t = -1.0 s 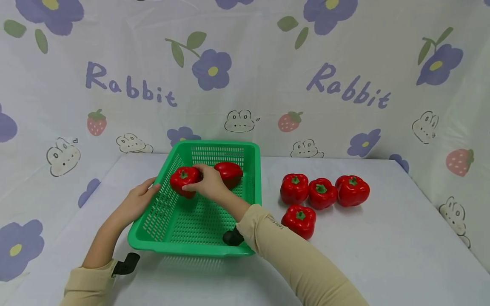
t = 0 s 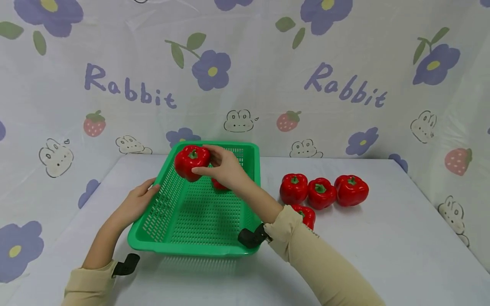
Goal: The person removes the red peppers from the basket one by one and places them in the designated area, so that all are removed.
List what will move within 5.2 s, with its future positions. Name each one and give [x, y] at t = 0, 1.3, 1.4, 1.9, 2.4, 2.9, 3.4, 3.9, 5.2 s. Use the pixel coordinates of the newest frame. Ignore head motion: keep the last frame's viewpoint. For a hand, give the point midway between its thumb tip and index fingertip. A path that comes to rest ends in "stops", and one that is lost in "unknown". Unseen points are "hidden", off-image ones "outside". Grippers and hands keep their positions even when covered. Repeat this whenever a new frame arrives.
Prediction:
red bell pepper: [192, 162] [263, 177] [272, 179] [313, 188] [339, 204] [339, 219] [336, 218] stops
right hand: [206, 157] [275, 173] [283, 174] [322, 182] [346, 196] [343, 209] [339, 207] [339, 206] [303, 173]

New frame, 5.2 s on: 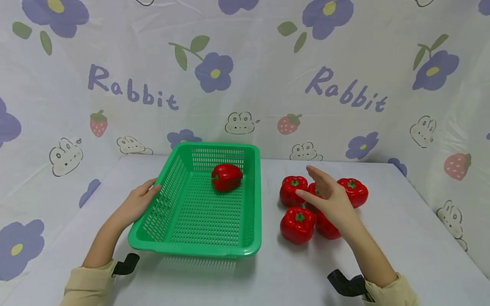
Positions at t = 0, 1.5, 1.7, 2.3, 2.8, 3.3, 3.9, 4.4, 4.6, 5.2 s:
right hand: [303, 176] [239, 147] [232, 145] [223, 152] [222, 158] [229, 166] [231, 168] [233, 169] [234, 166] [230, 170]

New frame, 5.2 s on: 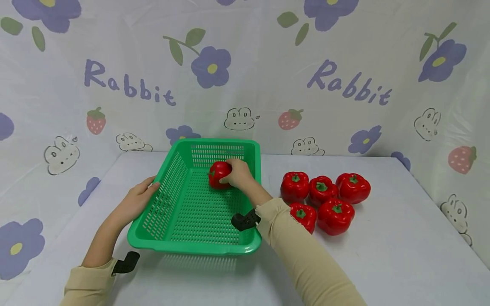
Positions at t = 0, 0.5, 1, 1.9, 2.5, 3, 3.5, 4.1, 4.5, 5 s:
red bell pepper: [221, 175] [217, 170] [205, 165] [231, 160] [268, 164] [308, 173] [352, 186] [379, 206] [374, 214] [373, 216]
right hand: [230, 168] [226, 165] [217, 162] [246, 157] [282, 164] [318, 174] [357, 187] [382, 204] [377, 211] [376, 213]

